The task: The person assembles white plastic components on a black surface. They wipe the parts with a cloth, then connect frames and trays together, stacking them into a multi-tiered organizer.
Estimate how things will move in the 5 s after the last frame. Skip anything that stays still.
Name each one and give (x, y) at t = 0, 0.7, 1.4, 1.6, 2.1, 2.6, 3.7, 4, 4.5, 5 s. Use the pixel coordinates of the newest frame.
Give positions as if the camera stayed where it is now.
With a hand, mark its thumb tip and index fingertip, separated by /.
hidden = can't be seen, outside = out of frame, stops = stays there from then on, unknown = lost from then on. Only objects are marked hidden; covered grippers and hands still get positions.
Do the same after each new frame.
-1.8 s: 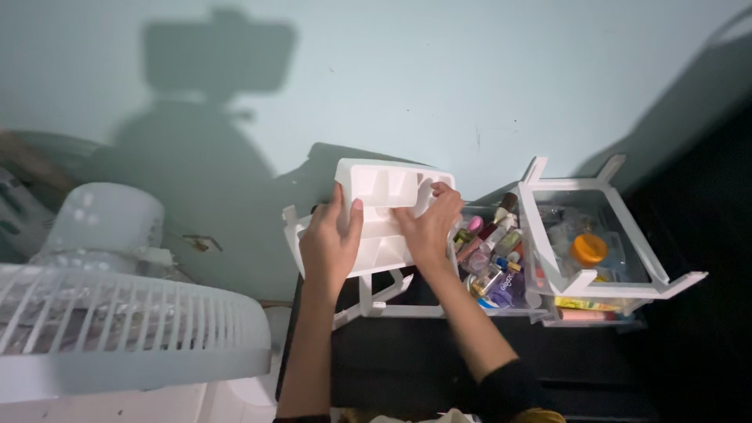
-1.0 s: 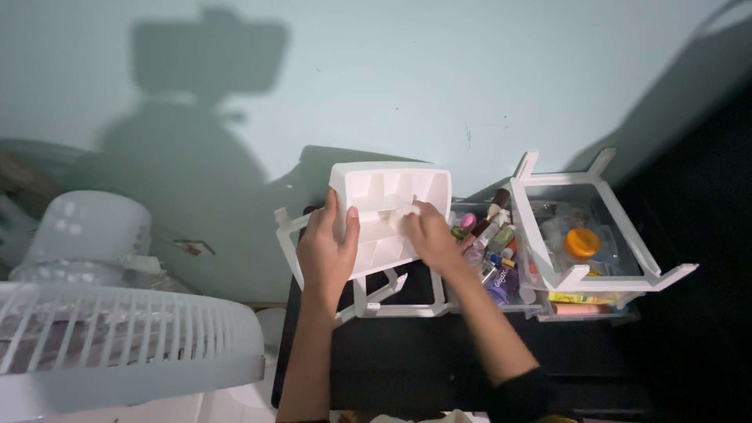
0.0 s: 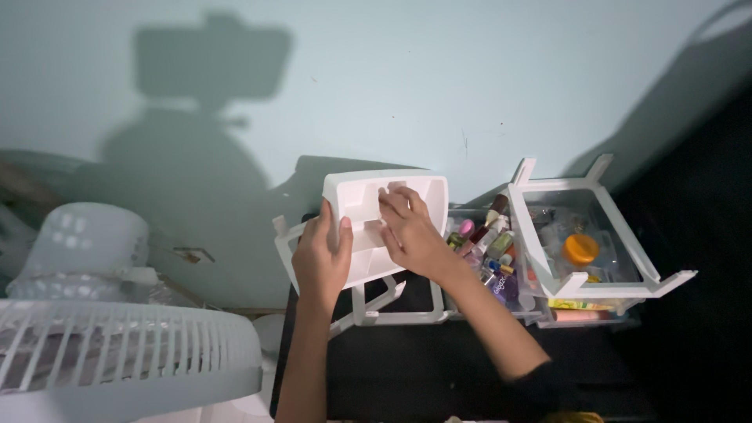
small white wiping cloth: (385, 209) (397, 188) (445, 211) (409, 207) (331, 201) (334, 206) (413, 195) (436, 191) (377, 204) (370, 201)
left hand: (347, 221)/(326, 199) (344, 220)/(325, 196) (332, 223)/(317, 204) (326, 222)/(315, 203) (318, 225)/(319, 211) (315, 230)/(314, 213) (353, 233)/(333, 205) (345, 233)/(325, 204) stops
right hand: (388, 232)/(379, 206) (396, 215)/(390, 199) (433, 212)/(432, 209) (403, 208)/(398, 205) (330, 205)/(331, 194) (339, 236)/(324, 212) (380, 235)/(394, 236) (442, 198)/(437, 189) (387, 225)/(373, 202) (380, 230)/(364, 205)

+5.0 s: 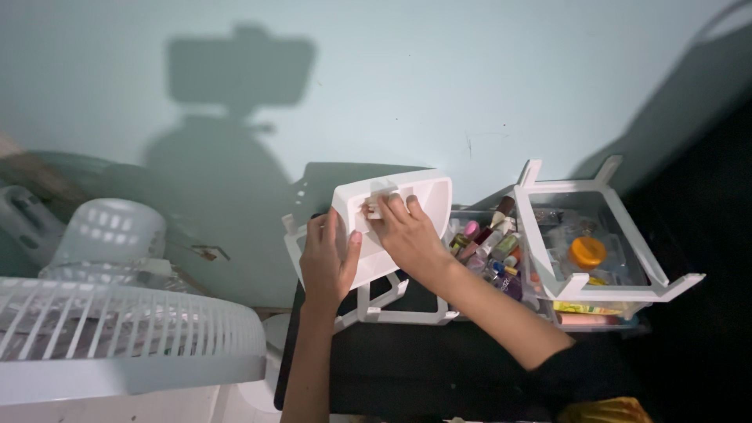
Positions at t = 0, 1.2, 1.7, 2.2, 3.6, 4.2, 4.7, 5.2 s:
white divided organizer tray: (388, 226) (384, 222) (383, 220) (383, 227) (385, 229) (384, 227) (386, 234) (383, 240)
small white wiping cloth: (378, 203) hidden hidden (431, 234) hidden (343, 289) (368, 218) (429, 181)
left hand: (357, 232)/(335, 206) (332, 224)/(328, 212) (329, 225)/(327, 212) (331, 221)/(330, 214) (330, 225)/(329, 219) (329, 224)/(326, 217) (342, 231)/(336, 225) (343, 239)/(333, 226)
right hand: (387, 232)/(372, 208) (375, 256)/(369, 232) (348, 271)/(332, 251) (439, 244)/(436, 243) (372, 288)/(366, 279) (356, 297)/(348, 294) (380, 238)/(376, 228) (443, 200)/(422, 181)

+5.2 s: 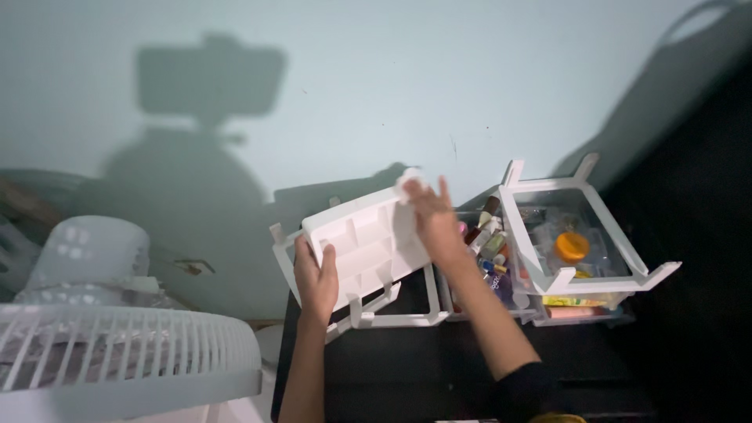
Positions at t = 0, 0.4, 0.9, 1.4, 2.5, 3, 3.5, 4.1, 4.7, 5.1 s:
white divided organizer tray: (369, 244) (343, 234) (353, 213) (384, 211) (347, 212) (368, 225) (353, 221) (357, 217) stops
small white wiping cloth: (410, 183) (415, 217) (433, 229) (463, 215) (404, 217) (356, 209) (417, 219) (451, 233) (447, 210) (380, 195)
left hand: (328, 246)/(317, 234) (294, 252)/(280, 238) (299, 245)/(294, 228) (333, 240)/(327, 230) (308, 220)/(333, 202) (311, 227)/(341, 209) (288, 232)/(315, 213) (290, 228)/(318, 207) (288, 227)/(320, 206) (303, 224)/(330, 207)
right hand: (425, 200)/(404, 183) (423, 229)/(421, 225) (445, 209)/(423, 205) (442, 217)/(446, 212) (403, 257)/(396, 228) (370, 258)/(359, 220) (417, 258)/(414, 227) (461, 233)/(447, 230) (450, 209)/(453, 203) (389, 210)/(390, 201)

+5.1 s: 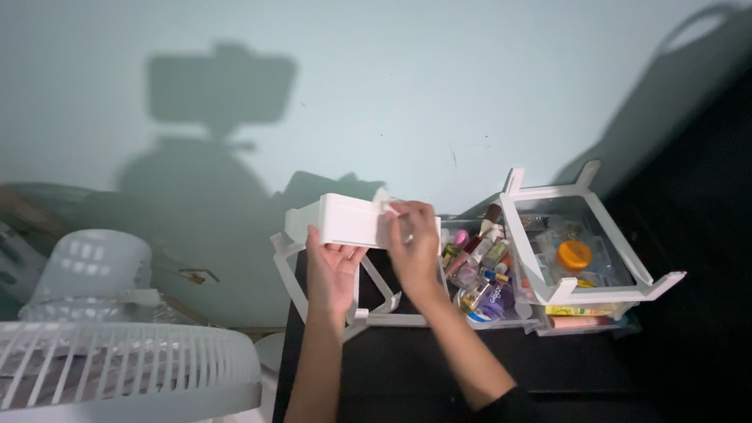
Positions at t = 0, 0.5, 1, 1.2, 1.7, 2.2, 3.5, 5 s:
white divided organizer tray: (362, 222) (367, 224) (380, 228) (381, 228) (393, 233) (391, 237) (399, 240) (414, 250)
small white wiping cloth: (385, 204) (373, 206) (371, 206) (371, 201) (351, 207) hidden (419, 221) (416, 233)
left hand: (309, 231)/(336, 215) (329, 225)/(356, 213) (332, 222)/(357, 210) (322, 221)/(348, 211) (324, 224)/(350, 212) (322, 222)/(350, 215) (345, 208)/(366, 198) (386, 198)/(390, 194)
right hand: (394, 219)/(395, 210) (366, 209)/(369, 189) (363, 210)/(367, 197) (375, 207)/(374, 192) (354, 232)/(349, 210) (368, 261)/(352, 235) (431, 226)/(422, 215) (435, 251)/(418, 234)

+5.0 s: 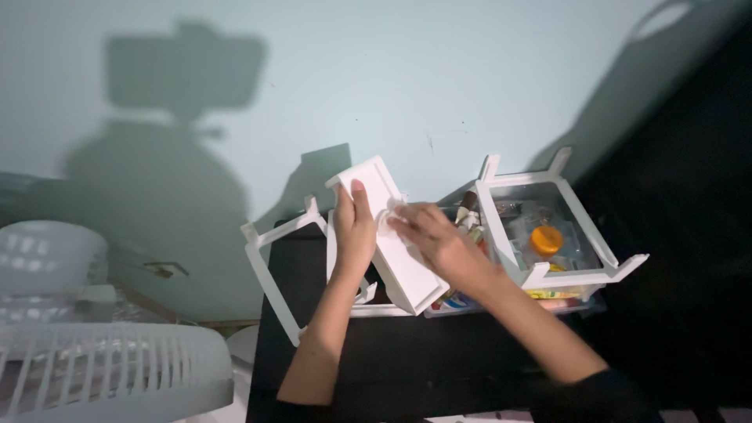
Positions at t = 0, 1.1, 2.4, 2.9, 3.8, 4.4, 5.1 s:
white divided organizer tray: (388, 236) (380, 236) (388, 229) (354, 223) (323, 224) (306, 213) (291, 215)
small white wiping cloth: (389, 219) (409, 309) (483, 282) (444, 256) (383, 250) stops
left hand: (359, 183)/(364, 180) (351, 187)/(359, 184) (367, 198)/(374, 204) (343, 208)/(339, 189) (313, 211)/(308, 195) (301, 211)/(298, 196) (294, 259)/(276, 234)
right hand: (409, 237)/(391, 219) (418, 324)/(406, 309) (493, 271)/(486, 258) (456, 264)/(454, 230) (385, 250)/(382, 246) (376, 256)/(382, 244) (377, 251)/(380, 238)

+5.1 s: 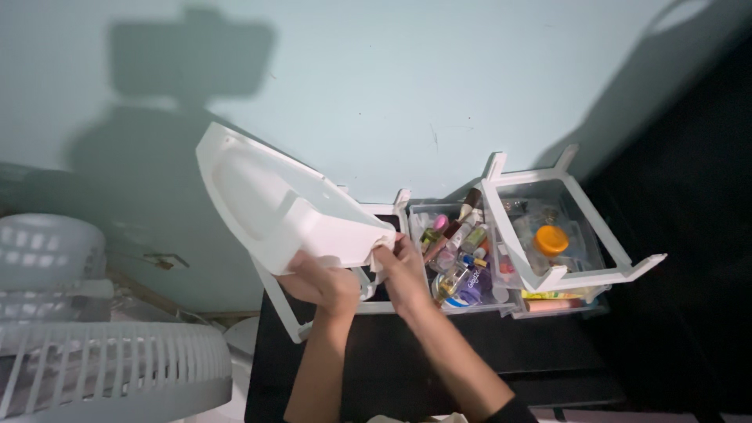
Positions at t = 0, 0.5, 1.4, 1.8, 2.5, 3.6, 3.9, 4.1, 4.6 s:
white divided organizer tray: (294, 209) (295, 205) (299, 212) (291, 213) (293, 223) (336, 211) (347, 233) (358, 227) (391, 207)
small white wiping cloth: (383, 251) (378, 253) (353, 240) (350, 255) (382, 229) hidden hidden hidden hidden
left hand: (296, 254)/(278, 228) (298, 247)/(275, 223) (247, 228)/(243, 206) (220, 224)/(223, 205) (215, 237)/(217, 212) (262, 202)/(282, 186) (270, 219)/(296, 199) (243, 249)/(275, 264) (318, 251)/(315, 227)
right hand: (378, 247)/(382, 233) (368, 261)/(367, 250) (367, 255)/(357, 242) (373, 282)/(353, 262) (384, 244)/(381, 223) (407, 210)/(415, 217) (410, 203)/(414, 219) (421, 198)/(421, 213) (462, 181)/(462, 202)

